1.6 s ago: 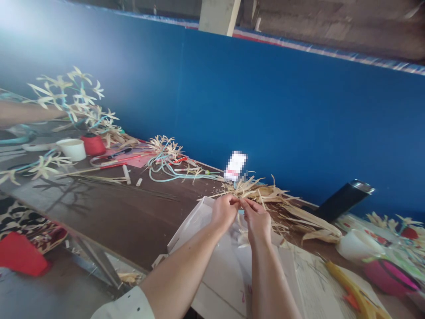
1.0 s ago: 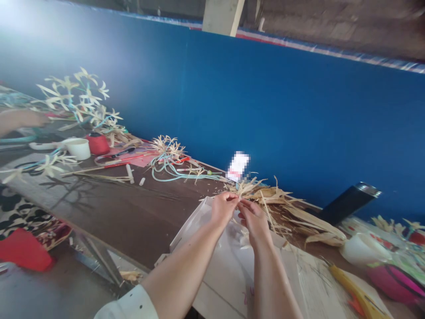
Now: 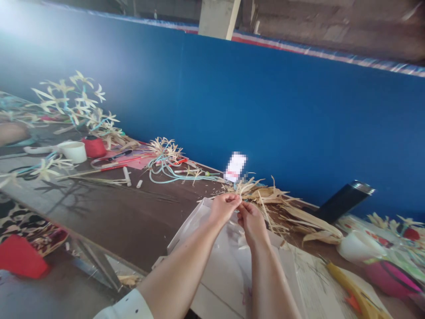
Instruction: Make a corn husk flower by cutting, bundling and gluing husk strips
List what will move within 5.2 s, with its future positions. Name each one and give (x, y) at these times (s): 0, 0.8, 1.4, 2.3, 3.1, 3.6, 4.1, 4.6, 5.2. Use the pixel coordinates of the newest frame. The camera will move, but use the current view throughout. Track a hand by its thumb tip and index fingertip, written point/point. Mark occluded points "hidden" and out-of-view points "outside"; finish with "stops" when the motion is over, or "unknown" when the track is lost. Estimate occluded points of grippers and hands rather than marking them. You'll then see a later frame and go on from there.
small corn husk flower on a thin stem: (240, 193) (238, 192) (239, 192) (240, 190) (235, 193) (235, 192) (233, 189) (233, 187) (236, 190)
left hand: (241, 198)/(240, 199) (239, 194)/(239, 196) (239, 197)/(239, 195) (238, 196)/(239, 195) (234, 196)/(235, 196) (234, 195)/(235, 194) (231, 193)/(233, 191) (231, 192)/(232, 191) (235, 196)/(237, 195)
right hand: (237, 202)/(236, 203) (236, 202)/(236, 203) (235, 203)/(235, 203) (257, 200)/(260, 198) (275, 201)/(280, 200) (264, 217)/(263, 218) (230, 217)/(235, 219) (238, 214)/(238, 217) (254, 199)/(254, 202)

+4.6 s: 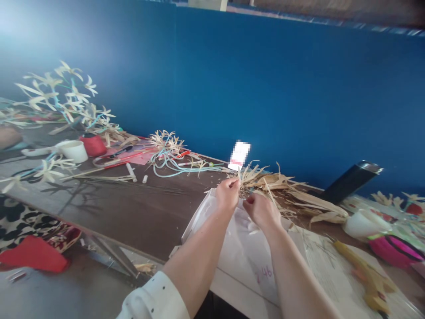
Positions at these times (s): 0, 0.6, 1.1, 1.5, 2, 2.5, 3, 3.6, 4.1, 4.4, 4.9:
small corn husk flower on a thin stem: (240, 175) (244, 179) (250, 180) (255, 181) (251, 180) (250, 181) (247, 177) (256, 185) stops
left hand: (239, 181)/(240, 180) (243, 184)/(244, 183) (250, 186)/(249, 186) (257, 187)/(255, 187) (252, 184)/(251, 185) (249, 184)/(250, 185) (246, 182)/(245, 183) (255, 192)/(256, 192) stops
right hand: (246, 202)/(247, 204) (263, 186)/(263, 189) (270, 188)/(268, 190) (270, 188)/(268, 190) (264, 189)/(266, 186) (263, 190)/(257, 186) (260, 191)/(257, 191) (261, 190)/(260, 190) stops

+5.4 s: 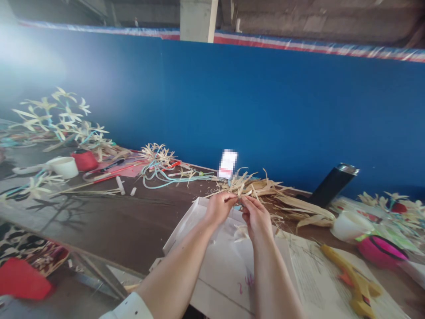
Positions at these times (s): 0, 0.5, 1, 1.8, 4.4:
yellow hot glue gun: (354, 276) (354, 276) (354, 276) (354, 276) (366, 255)
right hand: (243, 197)/(243, 197) (242, 197)/(242, 198) (242, 197)/(241, 197) (241, 198)/(241, 198) (349, 277)/(360, 270)

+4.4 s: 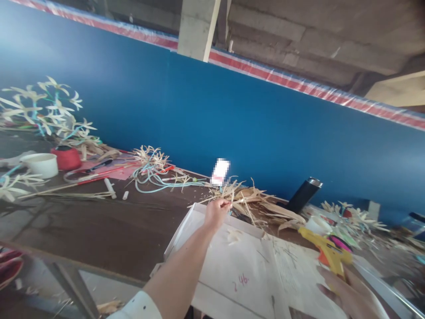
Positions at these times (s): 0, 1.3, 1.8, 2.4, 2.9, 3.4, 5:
yellow hot glue gun: (328, 250) (258, 212) (257, 212) (257, 213) (257, 213) (258, 213) (310, 262)
right hand: (318, 267)/(324, 262) (252, 222)/(251, 226) (250, 220)/(252, 230) (251, 220)/(251, 227) (251, 221)/(251, 228) (251, 221)/(252, 227) (309, 264)/(311, 273)

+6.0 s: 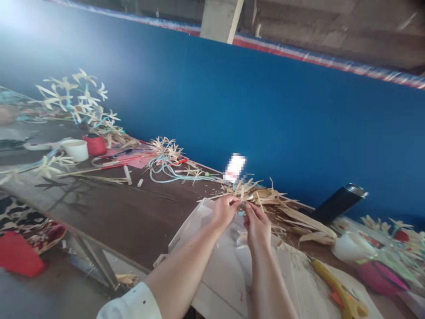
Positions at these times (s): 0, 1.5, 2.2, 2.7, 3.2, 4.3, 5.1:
left hand: (240, 201)/(241, 201) (243, 206)/(245, 208) (242, 206)/(244, 209) (241, 207)/(244, 212) (238, 203)/(240, 208) (241, 203)/(242, 202) (242, 202)/(242, 201)

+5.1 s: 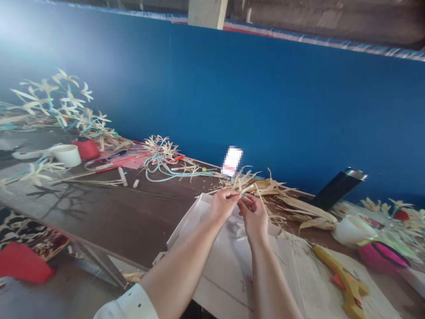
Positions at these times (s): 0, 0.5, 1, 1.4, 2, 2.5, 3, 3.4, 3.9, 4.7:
small corn husk flower on a thin stem: (241, 191) (240, 190) (241, 190) (242, 191) (226, 181) (229, 183) (229, 182) (229, 184) (232, 184) (239, 189)
left hand: (240, 195)/(240, 194) (239, 194)/(239, 193) (241, 195)/(241, 194) (240, 195)/(242, 193) (225, 186)/(226, 187) (226, 188)/(228, 188) (227, 187)/(229, 188) (227, 187)/(229, 188) (231, 190)/(232, 191) (240, 194)/(240, 194)
right hand: (239, 199)/(245, 195) (244, 198)/(244, 195) (240, 199)/(239, 198) (243, 199)/(242, 198) (249, 181)/(253, 172) (238, 172)/(231, 171) (243, 167)/(237, 166) (251, 169)/(251, 166) (248, 196)/(248, 193) (240, 199)/(242, 193)

